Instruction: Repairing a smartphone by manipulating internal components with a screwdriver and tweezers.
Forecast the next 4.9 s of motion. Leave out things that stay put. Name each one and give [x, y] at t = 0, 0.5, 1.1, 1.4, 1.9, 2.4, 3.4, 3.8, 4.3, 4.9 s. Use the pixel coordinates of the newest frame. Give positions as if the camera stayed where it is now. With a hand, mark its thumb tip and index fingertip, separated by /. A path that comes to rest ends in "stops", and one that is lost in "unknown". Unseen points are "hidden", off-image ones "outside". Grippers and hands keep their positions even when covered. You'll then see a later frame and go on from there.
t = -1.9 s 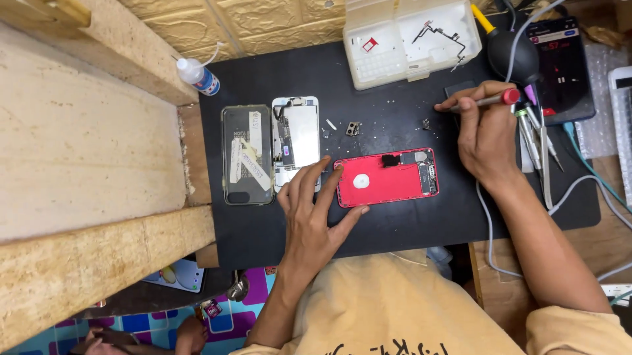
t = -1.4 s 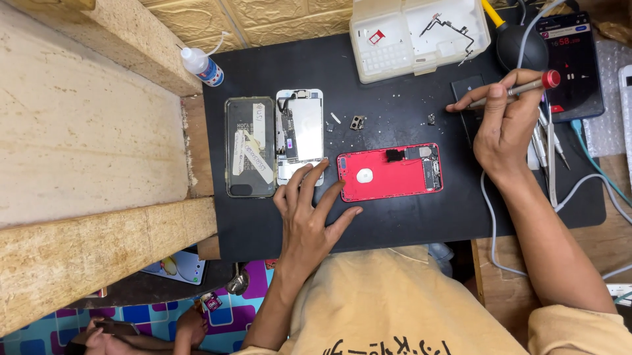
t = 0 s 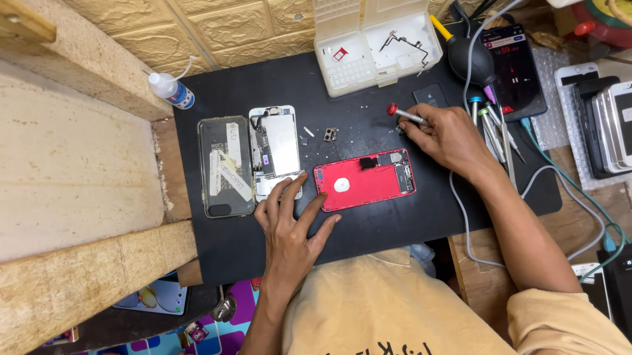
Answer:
red-capped silver screwdriver: [419, 119] [418, 121] [341, 174] [334, 178] [334, 177] [340, 177] [339, 180] [339, 183] [341, 194] [343, 198]
left hand: [338, 215]/[326, 199] [336, 216]/[325, 202] [332, 215]/[320, 207] [330, 213]/[318, 205] [332, 213]/[322, 195] [337, 214]/[325, 192] [330, 213]/[313, 195] [331, 213]/[311, 195] [332, 214]/[314, 196] [332, 216]/[317, 199]
right hand: [406, 129]/[404, 123] [407, 130]/[405, 125] [339, 179]/[337, 176] [333, 182]/[326, 176] [332, 183]/[326, 177] [337, 184]/[324, 178] [336, 188]/[329, 186] [337, 187]/[327, 185] [339, 203]/[344, 199] [343, 204]/[343, 204]

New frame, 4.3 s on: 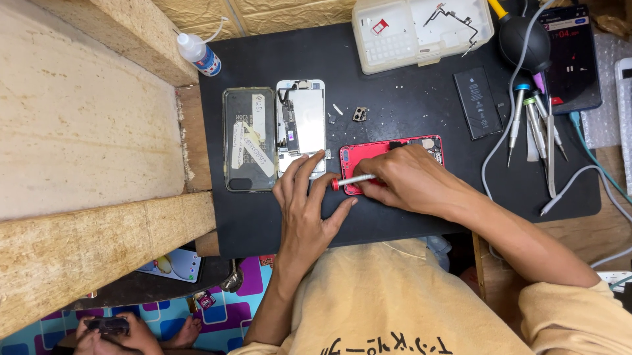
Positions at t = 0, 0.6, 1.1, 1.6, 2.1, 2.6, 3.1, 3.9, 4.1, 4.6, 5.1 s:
red-capped silver screwdriver: [366, 177] [368, 182] [368, 161] [367, 164] [367, 164] [365, 165] [364, 166] [385, 157] [383, 159] [415, 143] [403, 117]
left hand: [356, 198]/[338, 177] [356, 200]/[342, 181] [358, 199]/[343, 178] [357, 198]/[342, 178] [357, 198]/[342, 178] [357, 199]/[341, 177] [357, 199]/[340, 178] [370, 200]/[352, 168] [372, 200]/[353, 171] [372, 194]/[356, 166] [375, 195]/[359, 163]
right hand: [363, 187]/[369, 183] [367, 188]/[368, 188] [364, 169]/[362, 166] [365, 171]/[350, 163] [361, 170]/[344, 158] [357, 174]/[350, 163] [362, 174]/[350, 165] [375, 163]/[368, 154] [375, 163]/[363, 155] [407, 149]/[397, 144] [400, 122]/[380, 125]

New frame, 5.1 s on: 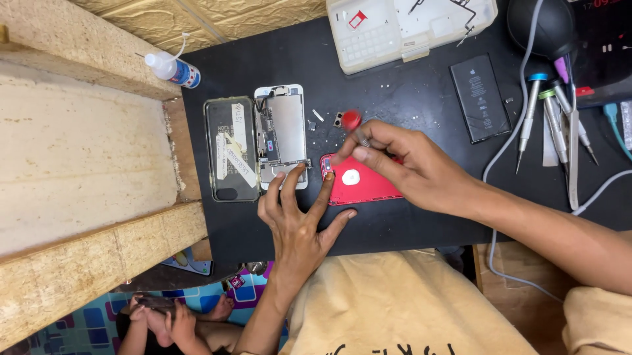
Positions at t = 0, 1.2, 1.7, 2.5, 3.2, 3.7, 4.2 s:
red-capped silver screwdriver: [362, 138] [347, 140] [354, 141] [374, 141] [410, 117] [452, 110] [511, 82]
left hand: [353, 211]/[334, 178] [342, 208]/[329, 180] [343, 208]/[329, 176] [343, 212]/[328, 179] [343, 212]/[317, 177] [339, 208]/[323, 179] [341, 211]/[325, 180]
right hand: [357, 145]/[338, 148] [335, 155]/[331, 144] [341, 152]/[340, 140] [361, 151]/[361, 142] [391, 128]/[396, 104] [437, 115]/[452, 95] [481, 88]/[533, 47]

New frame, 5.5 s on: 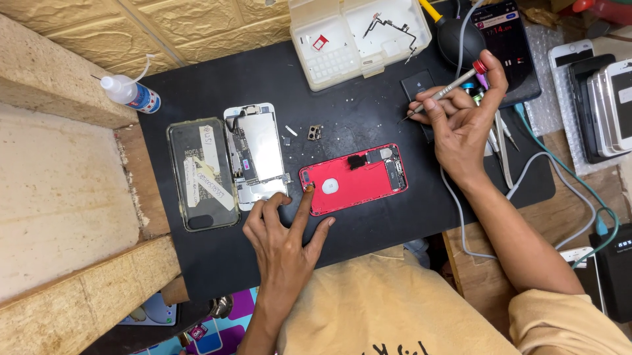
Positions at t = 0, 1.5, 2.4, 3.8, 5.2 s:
red-capped silver screwdriver: [444, 92] [438, 103] [337, 156] [315, 172] [307, 181]
right hand: [427, 96]/[483, 57] [427, 104]/[485, 64] [332, 167]/[353, 132] [305, 180]/[318, 143] [300, 187]/[302, 171]

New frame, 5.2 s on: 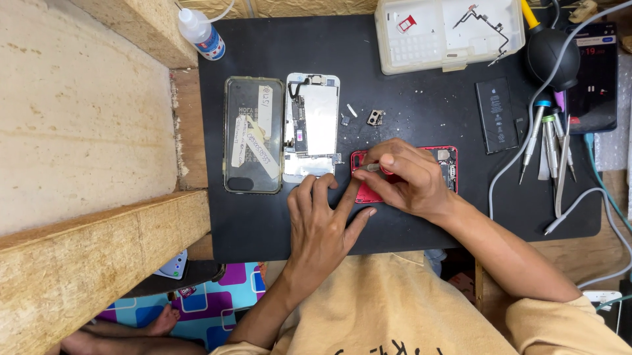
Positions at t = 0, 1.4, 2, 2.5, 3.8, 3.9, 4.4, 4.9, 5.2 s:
red-capped silver screwdriver: [375, 167] [485, 128] [520, 105] [531, 99] [534, 115] [532, 116] stops
left hand: [371, 207]/[357, 182] [383, 202]/[377, 176] [388, 197]/[379, 173] [383, 198]/[381, 174] [377, 203]/[373, 173] stops
right hand: [360, 171]/[379, 155] [463, 139]/[518, 104] [492, 116]/[560, 78] [505, 103]/[579, 68] [518, 115]/[586, 94] [522, 116]/[591, 94] [525, 113]/[588, 84] stops

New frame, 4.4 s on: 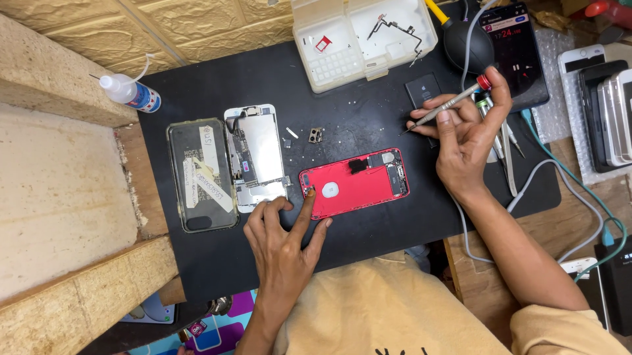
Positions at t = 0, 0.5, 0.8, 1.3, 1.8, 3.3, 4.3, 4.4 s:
red-capped silver screwdriver: [445, 106] [445, 106] [446, 107] [385, 162] [354, 177] stops
right hand: [443, 108]/[489, 73] [442, 107]/[488, 73] [440, 108]/[489, 76] [378, 165]/[415, 148] [351, 181]/[371, 176] [345, 180]/[359, 180] [344, 183]/[345, 179] [344, 182]/[345, 178]

